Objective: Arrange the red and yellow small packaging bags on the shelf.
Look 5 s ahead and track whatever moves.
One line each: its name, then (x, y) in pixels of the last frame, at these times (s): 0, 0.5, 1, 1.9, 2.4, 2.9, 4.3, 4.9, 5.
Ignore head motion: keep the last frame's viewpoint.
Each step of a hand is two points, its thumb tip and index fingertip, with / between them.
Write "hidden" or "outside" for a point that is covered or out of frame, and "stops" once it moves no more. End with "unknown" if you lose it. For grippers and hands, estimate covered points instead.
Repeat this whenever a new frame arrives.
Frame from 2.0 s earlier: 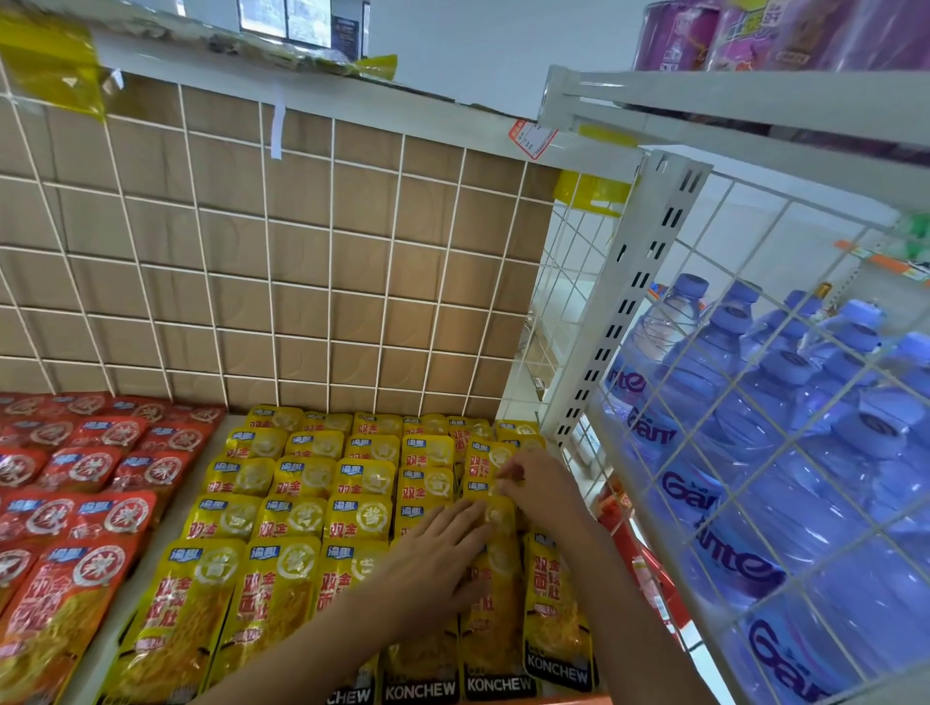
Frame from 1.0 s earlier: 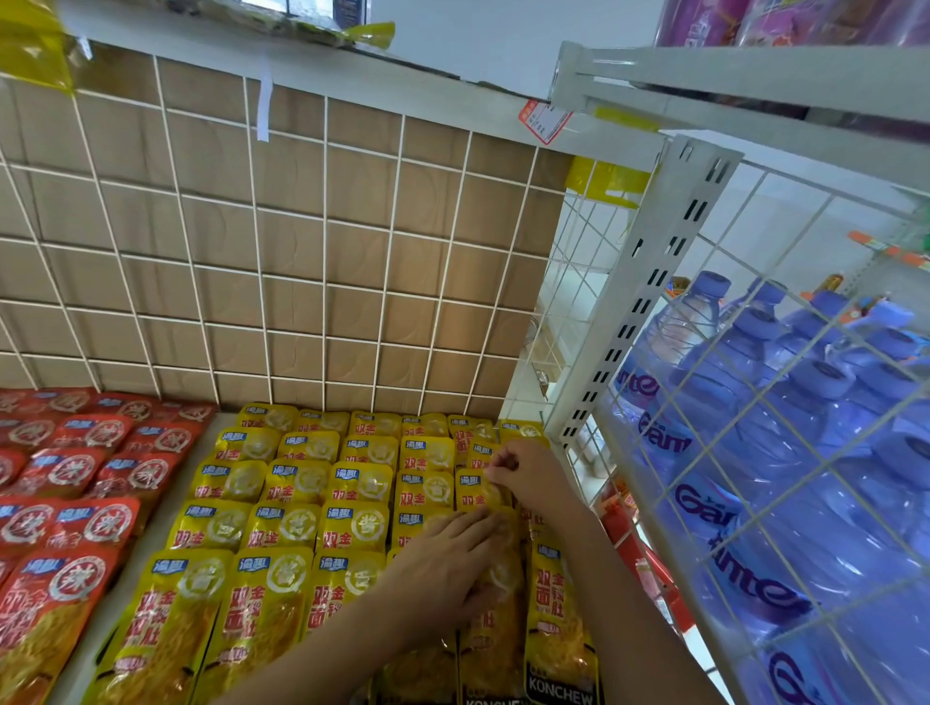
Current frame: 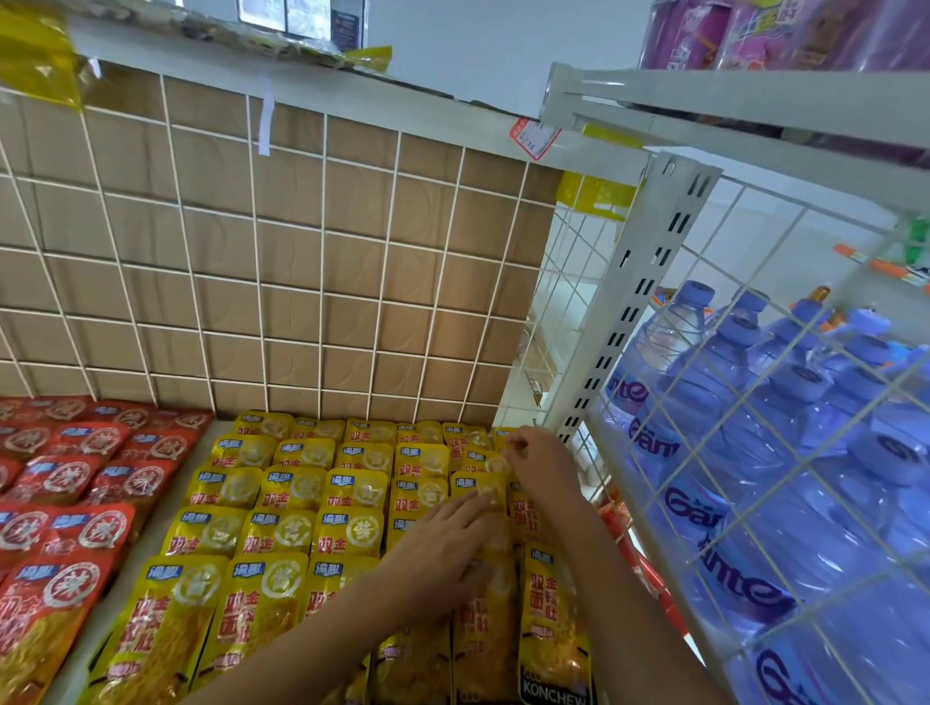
left hand: (498, 555)/(509, 506) (508, 535)/(501, 470) (509, 541)/(501, 475) (466, 498)/(452, 443) (459, 468)/(438, 430) (459, 467)/(437, 431) (458, 480)/(480, 460) (454, 479)/(473, 463) (452, 482)/(470, 468)
right hand: (508, 443)/(503, 441) (477, 447)/(484, 448) (465, 445)/(468, 448) (482, 445)/(477, 439) (475, 447)/(471, 436) (470, 447)/(462, 434) (498, 507)/(499, 512) (499, 503)/(497, 503) (499, 503)/(498, 502)

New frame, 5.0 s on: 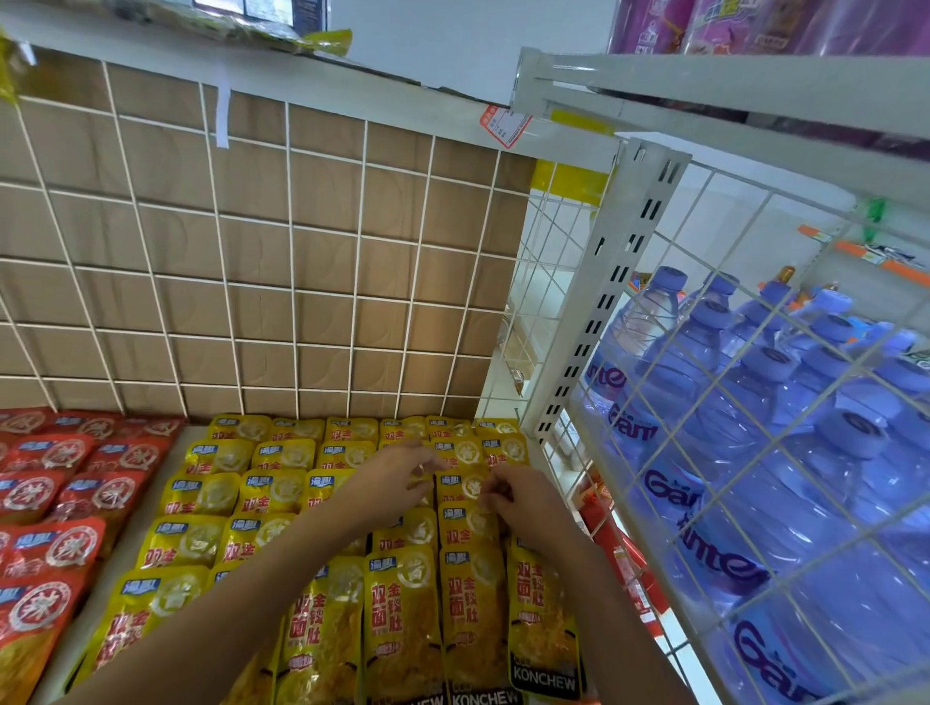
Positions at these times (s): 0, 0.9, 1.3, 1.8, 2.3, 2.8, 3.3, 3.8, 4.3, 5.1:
yellow KONCHEW snack pouch: (542, 613) (542, 613) (547, 614) (544, 615) (576, 600) (599, 608) (597, 617) (556, 591) (545, 616) (547, 623)
yellow KONCHEW snack pouch: hidden hidden hidden hidden (528, 607) (541, 614) (542, 598) (518, 557) hidden hidden
left hand: (436, 476)/(453, 461) (496, 630)/(506, 524) (513, 606)/(530, 521) (520, 520)/(527, 516) (532, 526)/(542, 517) (545, 598)/(545, 528) (554, 563)/(567, 524) (534, 509)/(550, 496) (536, 505)/(547, 488) (496, 526)/(506, 475)
right hand: (483, 494)/(482, 493) (521, 566)/(533, 519) (536, 565)/(526, 520) (534, 581)/(548, 545) (595, 566)/(594, 566) (616, 568)/(621, 573) (612, 579)/(614, 579) (564, 555)/(565, 552) (543, 572)/(545, 557) (535, 508)/(538, 481)

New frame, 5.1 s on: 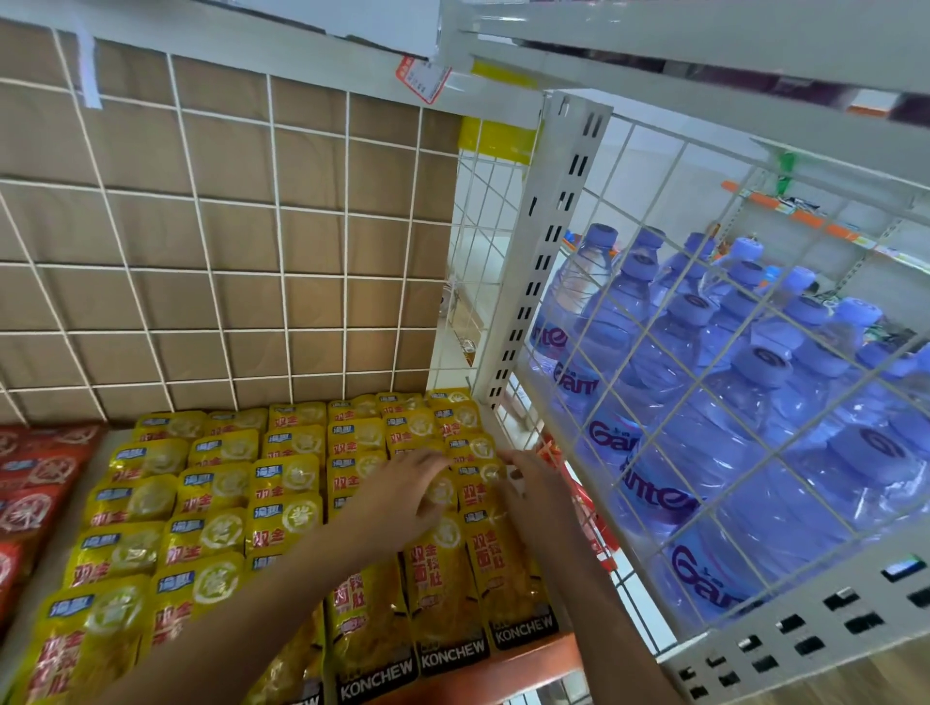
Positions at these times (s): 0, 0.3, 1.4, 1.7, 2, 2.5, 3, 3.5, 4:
left hand: (452, 492)/(459, 442) (472, 524)/(470, 446) (426, 477)/(444, 455) (431, 475)/(446, 456) (454, 475)/(464, 445) (478, 535)/(501, 508) (474, 559)/(491, 531) (475, 541)/(488, 497) (474, 482)/(468, 428)
right hand: (489, 470)/(491, 444) (486, 474)/(499, 473) (486, 483)/(502, 491) (485, 481)/(500, 491) (495, 453)/(496, 449) (484, 442)/(482, 428) (485, 435)/(485, 429) (485, 438)/(488, 432) (486, 460)/(501, 468)

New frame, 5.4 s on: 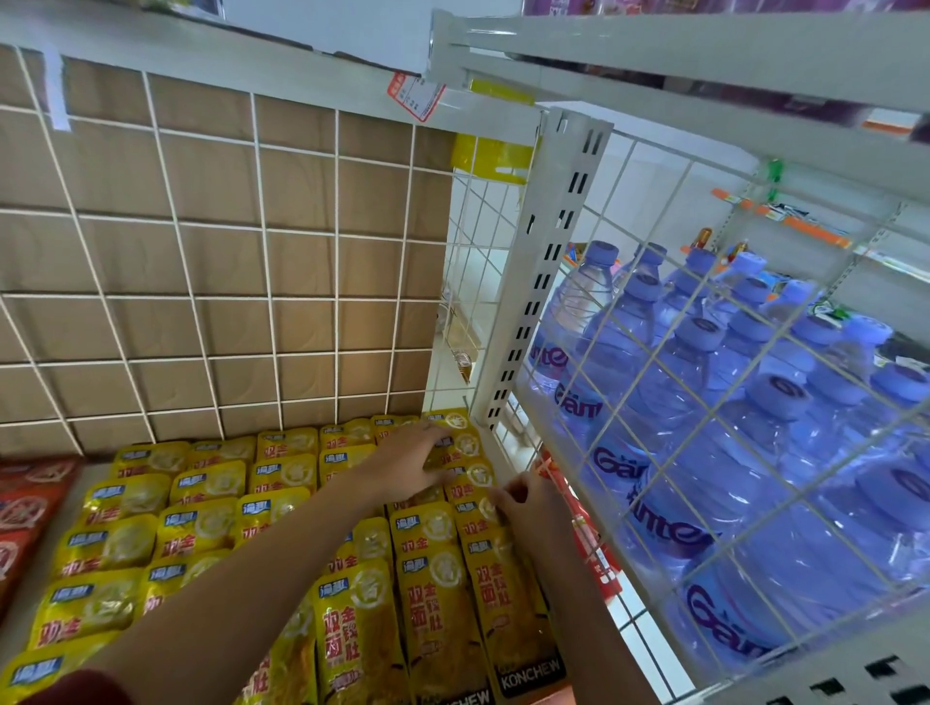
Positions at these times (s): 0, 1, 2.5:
left hand: (462, 469)/(456, 421) (430, 486)/(425, 456) (422, 466)/(417, 461)
right hand: (485, 487)/(497, 497) (487, 486)/(497, 496) (426, 502)/(419, 499)

